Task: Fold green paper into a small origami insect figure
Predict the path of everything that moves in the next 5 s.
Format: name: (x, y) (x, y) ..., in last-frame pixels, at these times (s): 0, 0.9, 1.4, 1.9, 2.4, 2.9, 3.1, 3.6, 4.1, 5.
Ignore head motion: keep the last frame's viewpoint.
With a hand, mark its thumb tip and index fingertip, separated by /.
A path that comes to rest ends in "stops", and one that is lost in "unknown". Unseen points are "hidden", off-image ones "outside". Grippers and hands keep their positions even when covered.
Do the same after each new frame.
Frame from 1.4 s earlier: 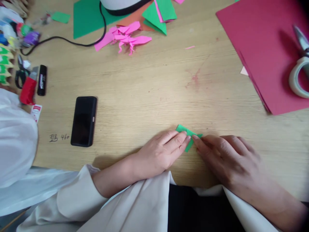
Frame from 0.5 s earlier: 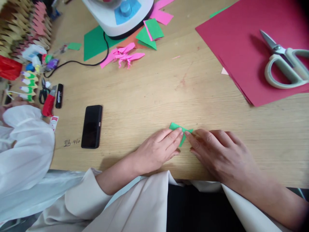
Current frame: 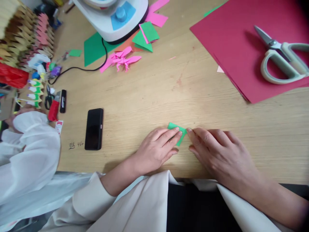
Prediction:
folded green origami paper: (179, 132) (178, 139) (174, 118) (167, 105) stops
left hand: (178, 151)/(181, 134) (186, 142)/(180, 138) (187, 111)/(171, 114) (165, 88)/(161, 99) (158, 88)/(169, 94) (163, 95)/(169, 96) (164, 99)/(169, 95) (161, 97)/(167, 95) (166, 96)/(165, 98) (165, 97)/(161, 102)
right hand: (194, 146)/(190, 131) (204, 146)/(197, 132) (171, 117)/(182, 121) (162, 105)/(173, 111) (163, 104)/(170, 111) (165, 103)/(170, 110) (164, 105)/(170, 112) (165, 103)/(168, 109) (164, 102)/(167, 111) (166, 100)/(169, 109)

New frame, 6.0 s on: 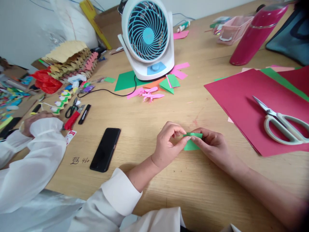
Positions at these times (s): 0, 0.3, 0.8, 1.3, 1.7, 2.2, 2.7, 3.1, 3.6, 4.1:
folded green origami paper: (193, 141) (192, 140) (192, 141) (192, 141) (193, 140) (188, 137) (187, 140) (186, 144) stops
left hand: (190, 137)/(185, 136) (189, 136)/(186, 134) (191, 138)/(187, 136) (189, 136)/(188, 134) (187, 136)/(185, 131) (189, 136)/(186, 138) (188, 135)/(186, 137) (189, 136)/(188, 134) (190, 137)/(190, 137) (191, 138)/(190, 139)
right hand: (190, 138)/(190, 143) (190, 138)/(189, 142) (190, 137)/(190, 143) (190, 137)/(190, 142) (190, 137)/(191, 142) (191, 139)/(190, 137) (195, 137)/(196, 136) (196, 139)/(198, 140) (199, 144)/(198, 145) (202, 147)/(198, 150)

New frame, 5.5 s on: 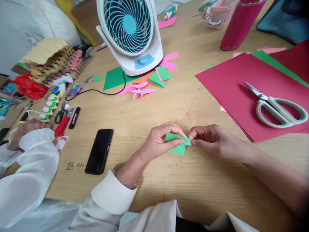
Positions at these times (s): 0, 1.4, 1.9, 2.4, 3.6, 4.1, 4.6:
folded green origami paper: (178, 143) (168, 130) (163, 128) (162, 129) (161, 129) (163, 128) (175, 134)
white-handled scissors: (271, 106) hidden hidden (208, 151) (206, 151) (228, 133) (259, 107)
left hand: (185, 143)/(186, 139) (176, 129)/(168, 130) (172, 125)/(162, 127) (171, 125)/(163, 126) (169, 125)/(164, 126) (171, 124)/(167, 125) (184, 135)/(176, 135)

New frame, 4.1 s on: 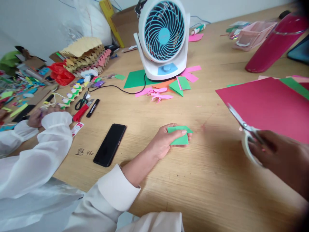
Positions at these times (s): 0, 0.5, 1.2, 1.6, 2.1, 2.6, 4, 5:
folded green origami paper: (180, 135) (192, 143) (199, 154) (198, 154) (199, 152) (198, 160) (200, 161) (201, 160)
white-handled scissors: (254, 154) (294, 135) stops
left hand: (190, 133)/(183, 132) (203, 147)/(191, 145) (209, 159)/(198, 157) (210, 160)/(198, 157) (207, 150)/(204, 156) (209, 152)/(204, 165) (211, 154)/(205, 166) (210, 166)/(201, 165)

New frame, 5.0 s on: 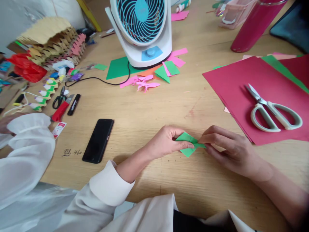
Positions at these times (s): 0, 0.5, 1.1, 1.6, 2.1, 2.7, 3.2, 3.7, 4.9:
folded green origami paper: (188, 144) (189, 143) (188, 138) (188, 138) (188, 141) (187, 140) (187, 141) (192, 136) (193, 142)
left hand: (196, 148)/(189, 148) (197, 147)/(191, 146) (196, 141)/(190, 141) (195, 141)/(190, 141) (197, 145)/(188, 146) (197, 145)/(190, 145) (196, 143)/(191, 141) (201, 140)/(193, 137) (203, 147)/(192, 140)
right hand: (207, 145)/(200, 146) (205, 143)/(204, 145) (208, 141)/(207, 141) (219, 144)/(215, 141) (210, 171)/(204, 169) (208, 176)/(200, 172) (210, 165)/(205, 163) (193, 143)/(199, 148) (193, 145)/(198, 152)

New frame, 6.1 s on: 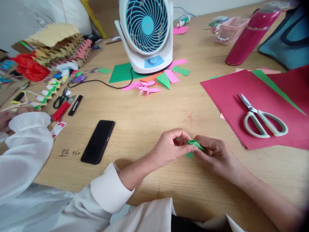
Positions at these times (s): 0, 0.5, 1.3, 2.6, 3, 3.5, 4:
left hand: (203, 151)/(190, 146) (201, 148)/(188, 147) (200, 145)/(185, 148) (201, 145)/(191, 146) (193, 134)/(191, 146) (198, 142)/(182, 146) (192, 135)/(180, 139)

